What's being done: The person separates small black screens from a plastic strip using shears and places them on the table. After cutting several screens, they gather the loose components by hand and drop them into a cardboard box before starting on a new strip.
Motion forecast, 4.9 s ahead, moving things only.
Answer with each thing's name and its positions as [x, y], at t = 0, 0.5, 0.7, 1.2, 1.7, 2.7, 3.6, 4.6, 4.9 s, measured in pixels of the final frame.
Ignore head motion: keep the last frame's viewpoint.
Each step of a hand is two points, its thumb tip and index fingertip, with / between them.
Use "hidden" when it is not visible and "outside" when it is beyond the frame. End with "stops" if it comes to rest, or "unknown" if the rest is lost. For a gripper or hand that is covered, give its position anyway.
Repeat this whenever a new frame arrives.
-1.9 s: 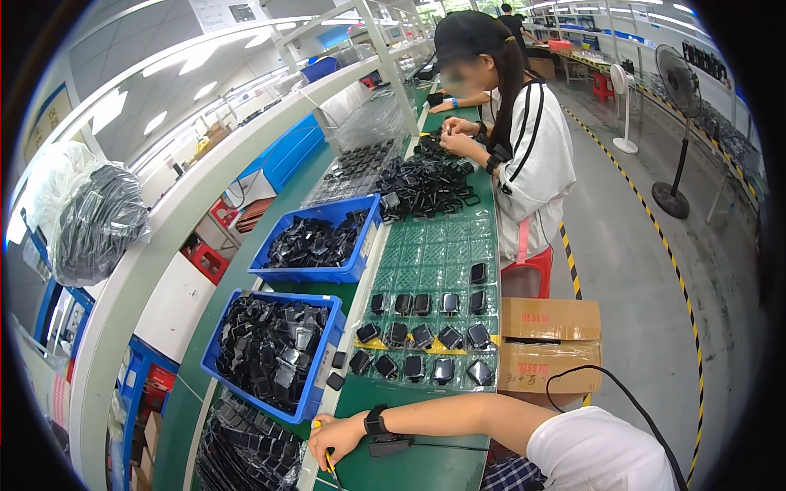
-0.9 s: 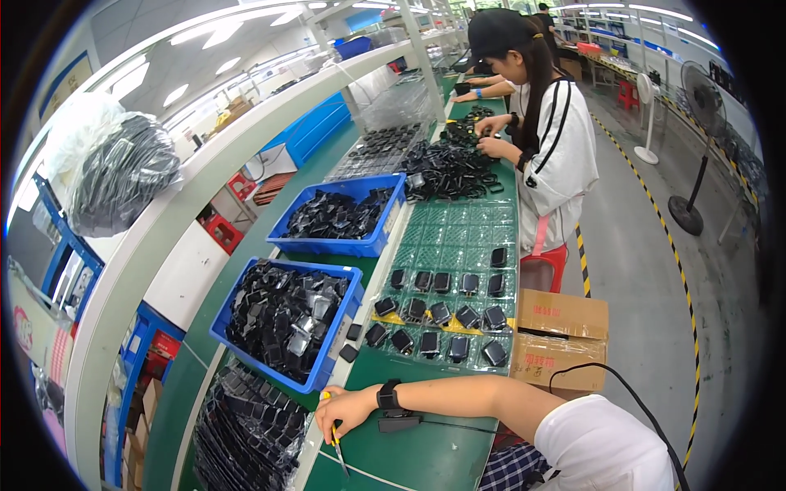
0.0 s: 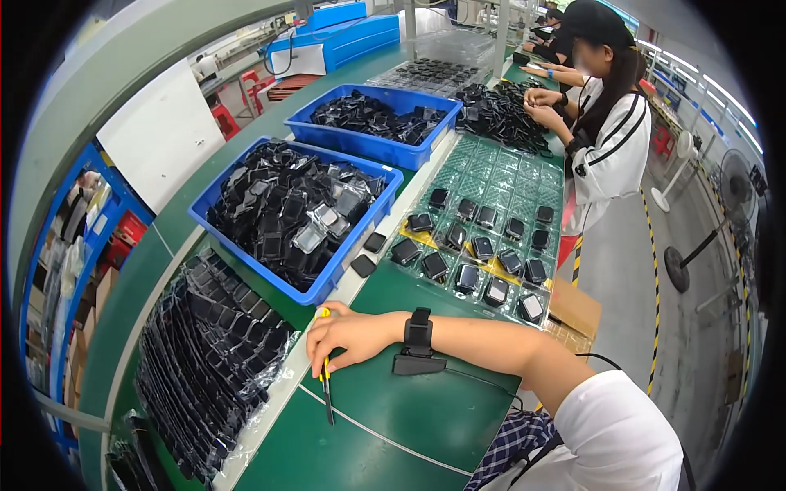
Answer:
yellow utility knife: [325, 368] [323, 369] [323, 369] [324, 372] [338, 360] [339, 356] [335, 356] [333, 349] [333, 349]
right hand: [335, 374]/[322, 379] [332, 378]/[321, 380] [331, 377]/[320, 381] [332, 377]/[321, 381] [347, 354]/[331, 360] [349, 346]/[333, 350] [345, 347]/[330, 353] [343, 336]/[328, 341] [342, 339]/[328, 343]

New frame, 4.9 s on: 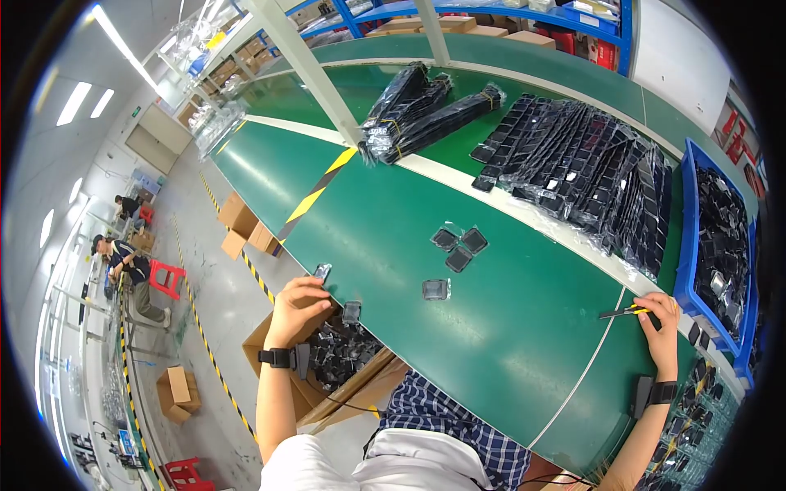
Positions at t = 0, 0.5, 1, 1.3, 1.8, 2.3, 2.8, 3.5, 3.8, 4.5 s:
small cluster of wrapped black screens: [459, 247] [467, 244] [339, 271] [334, 257] [334, 272] hidden hidden hidden hidden hidden
wrapped black screen: [436, 290] [432, 292] [380, 304] [380, 304] hidden hidden hidden hidden hidden hidden
left hand: [329, 306]/[328, 293] [469, 285]/[488, 245] [360, 298]/[364, 272] [339, 310]/[337, 287] [339, 281]/[333, 264] [537, 307]/[556, 293] [603, 261]/[606, 262] [605, 263]/[608, 265] [600, 267]/[604, 268] [610, 280]/[614, 282]
right hand: [642, 318]/[639, 306] [641, 318]/[637, 304] [642, 316]/[639, 304] [644, 316]/[641, 304] [643, 318]/[640, 304] [633, 319]/[632, 305] [615, 332]/[616, 318] [618, 330]/[619, 315] [617, 329]/[619, 313] [648, 323]/[660, 305]

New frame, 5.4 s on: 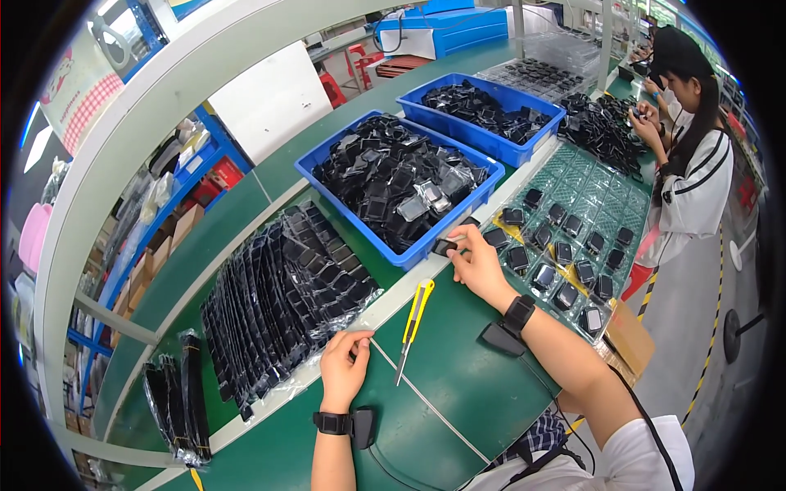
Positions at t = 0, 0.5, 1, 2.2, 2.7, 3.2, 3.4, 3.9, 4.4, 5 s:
yellow utility knife: [413, 325] [413, 325] [413, 325] [413, 325] [414, 327] [423, 316] [420, 318] [406, 317] [403, 360] [393, 366]
small black screen: [445, 248] [443, 247] [407, 235] hidden hidden hidden hidden hidden hidden hidden
small black screen: [470, 223] [470, 223] [470, 223] [414, 220] hidden hidden hidden hidden hidden hidden
plastic strip of black screens: hidden hidden hidden [313, 263] [313, 263] [314, 266] [311, 276] [322, 336] [328, 340] [328, 341]
left hand: [365, 340]/[369, 335] [366, 341]/[371, 336] [361, 324]/[365, 320] [371, 328]/[373, 322] [373, 314]/[368, 298] [355, 292]/[353, 286] [339, 306]/[337, 299] [369, 387]/[370, 379] [370, 388]/[368, 378] [370, 389]/[365, 384]
right hand: [450, 253]/[452, 239] [449, 247]/[444, 235] [424, 228]/[412, 221] [422, 222]/[415, 212] [424, 316]/[403, 306] [437, 293]/[429, 287] [438, 315]/[424, 305] [421, 318]/[408, 306] [419, 357]/[401, 355] [404, 370]/[388, 364]

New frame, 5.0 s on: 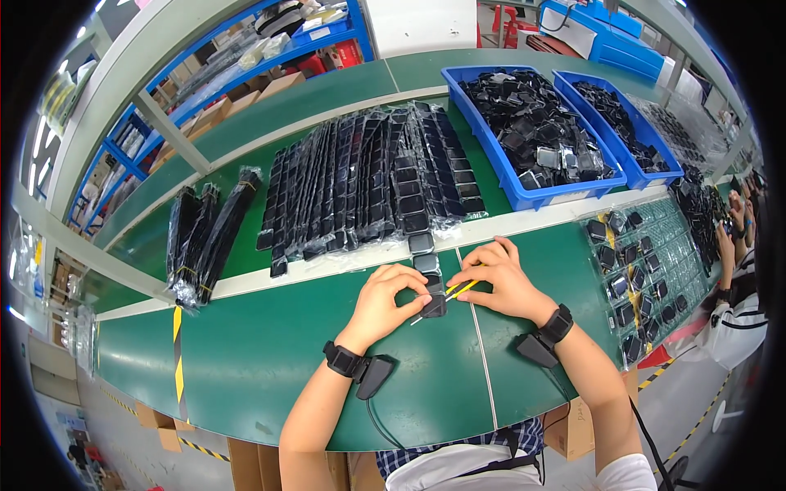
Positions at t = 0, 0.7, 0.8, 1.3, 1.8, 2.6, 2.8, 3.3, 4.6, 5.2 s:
yellow utility knife: [461, 288] [474, 259] [465, 256] [471, 274] [461, 273] [487, 250] [472, 260] [464, 274] [467, 259] [467, 269]
small black screen: [432, 307] [402, 300] stops
left hand: [425, 300]/[422, 293] [380, 294]/[383, 275] [392, 304]/[392, 283] [428, 294]/[431, 285] [430, 283]/[424, 277] [414, 304]/[416, 279] [422, 304]/[426, 288] [422, 279]/[415, 273] [424, 303]/[426, 288] [429, 274]/[423, 266]
right hand: [463, 299]/[454, 285] [476, 272]/[470, 254] [471, 270]/[465, 253] [476, 282]/[467, 269] [468, 281]/[458, 273] [492, 260]/[486, 245] [480, 266]/[473, 252] [475, 279]/[461, 270] [479, 264]/[468, 251] [476, 272]/[462, 266]

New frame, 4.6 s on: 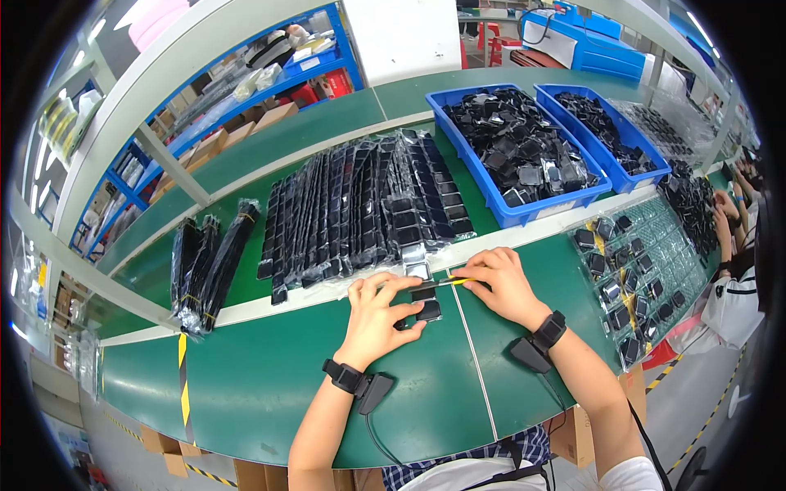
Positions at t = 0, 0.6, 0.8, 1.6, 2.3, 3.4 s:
yellow utility knife: [458, 281] [458, 290] [455, 288] [478, 273] [465, 288] [502, 283]
plastic strip of black screens: [410, 245] [410, 249] [412, 249] [411, 257] [412, 260] [424, 271]
left hand: [418, 326]/[419, 312] [421, 298]/[416, 291] [423, 298]/[417, 290] [411, 316]/[406, 299] [430, 304]/[422, 297] [376, 277]/[376, 259]
right hand: [469, 285]/[458, 273] [467, 293]/[453, 288] [464, 290]/[450, 287] [485, 279]/[473, 266] [472, 294]/[458, 288] [505, 288]/[495, 267]

